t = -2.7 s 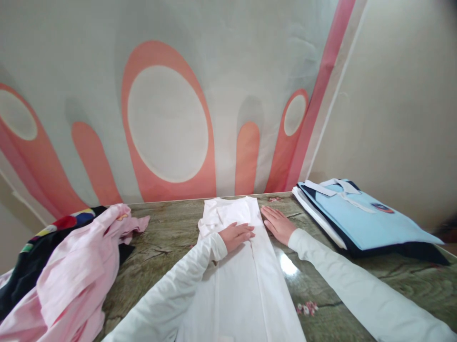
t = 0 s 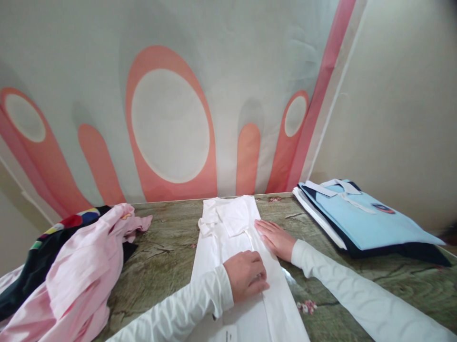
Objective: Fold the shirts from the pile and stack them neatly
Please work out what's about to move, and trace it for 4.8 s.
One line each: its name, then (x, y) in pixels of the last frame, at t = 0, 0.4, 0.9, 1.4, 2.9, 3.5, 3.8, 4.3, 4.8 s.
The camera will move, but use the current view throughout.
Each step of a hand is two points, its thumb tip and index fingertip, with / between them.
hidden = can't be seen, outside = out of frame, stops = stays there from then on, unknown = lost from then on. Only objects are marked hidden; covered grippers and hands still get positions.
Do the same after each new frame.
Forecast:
left hand: (271, 289)/(266, 283) (256, 263)/(259, 250) (257, 268)/(260, 252) (249, 255)/(255, 250) (206, 205)/(206, 208) (219, 212)/(223, 209) (223, 220)/(224, 211) (210, 212)/(212, 204) (213, 211)/(213, 203)
right hand: (263, 238)/(254, 225) (262, 237)/(254, 226) (251, 206)/(249, 200) (250, 221)/(246, 210) (247, 246)/(238, 229) (247, 247)/(239, 230) (243, 232)/(238, 225) (236, 239)/(227, 227) (234, 243)/(227, 229)

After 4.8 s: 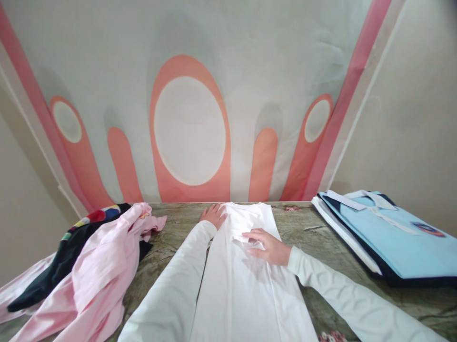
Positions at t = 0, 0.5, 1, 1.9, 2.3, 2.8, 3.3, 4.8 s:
white T-shirt with pink print: (247, 266) (248, 265) (250, 265) (249, 265) (251, 267) (253, 267) (252, 262) (257, 262)
left hand: (226, 215)/(226, 207) (236, 220)/(236, 213) (249, 232)/(244, 216) (235, 220)/(226, 206) (249, 232)/(248, 220) (249, 246)/(253, 233) (236, 229)/(236, 218) unknown
right hand: (249, 252)/(242, 236) (259, 223)/(254, 222) (255, 215)/(254, 212) (260, 215)/(257, 212) (253, 221)/(249, 218) (258, 216)/(254, 209) (261, 221)/(258, 214) (307, 319)/(290, 276)

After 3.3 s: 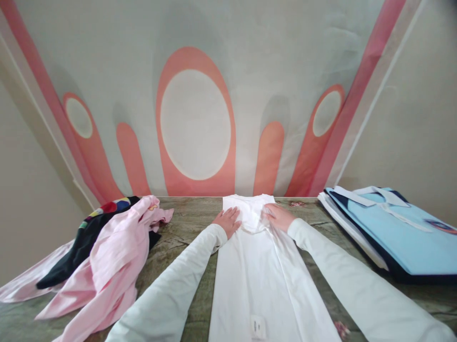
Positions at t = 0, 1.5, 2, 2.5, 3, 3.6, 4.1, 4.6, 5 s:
white T-shirt with pink print: (256, 255) (261, 254) (264, 252) (263, 248) (263, 248) (263, 248) (263, 250) (261, 249) (259, 250)
right hand: (265, 215)/(262, 208) (309, 308)/(293, 267) (302, 320)/(281, 279) (227, 270)/(221, 246) outside/(203, 341) (316, 269)/(295, 254) (333, 318)/(302, 304) (320, 289)/(297, 279) (309, 283)/(289, 265)

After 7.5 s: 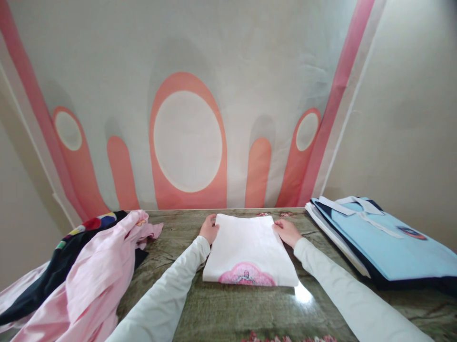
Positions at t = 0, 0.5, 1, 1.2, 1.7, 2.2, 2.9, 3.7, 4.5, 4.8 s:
white T-shirt with pink print: (248, 248) (249, 246) (247, 247) (242, 244) (241, 233) (241, 233) (236, 233) (244, 242) (247, 245) (247, 245)
left hand: (220, 226)/(216, 215) (264, 287)/(264, 256) (257, 292)/(272, 270) (235, 258)/(247, 250) (236, 259)/(234, 238) (224, 265)/(230, 247) (223, 265)/(223, 249) (227, 265)/(217, 250) (227, 264)/(227, 247) (226, 263)/(226, 247)
right hand: (274, 226)/(273, 226) (271, 228)/(268, 218) (273, 227)/(267, 223) (278, 223)/(275, 226) (274, 232)/(274, 229) (275, 230)/(274, 225) (262, 244)/(256, 231) (244, 283)/(256, 260) (261, 244)/(266, 228) (260, 258)/(253, 252)

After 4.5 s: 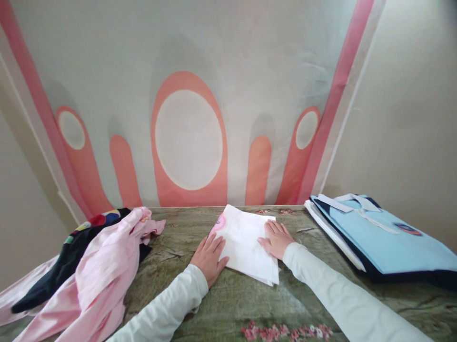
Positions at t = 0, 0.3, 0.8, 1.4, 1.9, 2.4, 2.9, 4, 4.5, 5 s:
white T-shirt with pink print: (246, 240) (247, 241) (246, 240) (246, 230) (250, 230) (251, 228) (250, 225) (249, 229) (252, 234) (255, 233)
left hand: (228, 259)/(227, 242) (227, 258)/(227, 242) (227, 256)/(228, 242) (249, 290)/(251, 267) (222, 245)/(228, 232) (216, 238)/(218, 229) (216, 244)/(221, 241) (232, 264)/(237, 258) (232, 258)/(234, 257) (214, 238)/(218, 232)
right hand: (260, 239)/(265, 225) (259, 253)/(252, 247) (260, 277)/(257, 266) (278, 242)/(273, 242) (268, 235)/(264, 229) (247, 266)/(238, 246) (272, 247)/(261, 240) (281, 242)/(268, 238) (249, 267)/(246, 269) (238, 260)/(241, 257)

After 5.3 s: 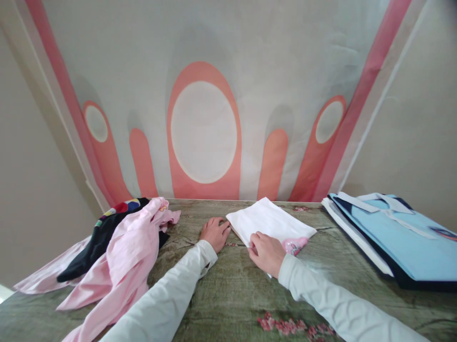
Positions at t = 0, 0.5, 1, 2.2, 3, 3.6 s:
white T-shirt with pink print: (269, 227) (269, 228) (268, 228) (263, 226) (263, 226) (267, 239)
left hand: (229, 229)/(231, 223) (227, 229)/(228, 222) (272, 276)/(274, 248) (270, 272)/(272, 247) (264, 263)/(269, 245) (268, 264)/(270, 246)
right hand: (252, 248)/(254, 247) (251, 250)/(255, 252) (286, 238)/(276, 232) (290, 273)/(283, 243) (302, 267)/(290, 247) (284, 282)/(273, 256)

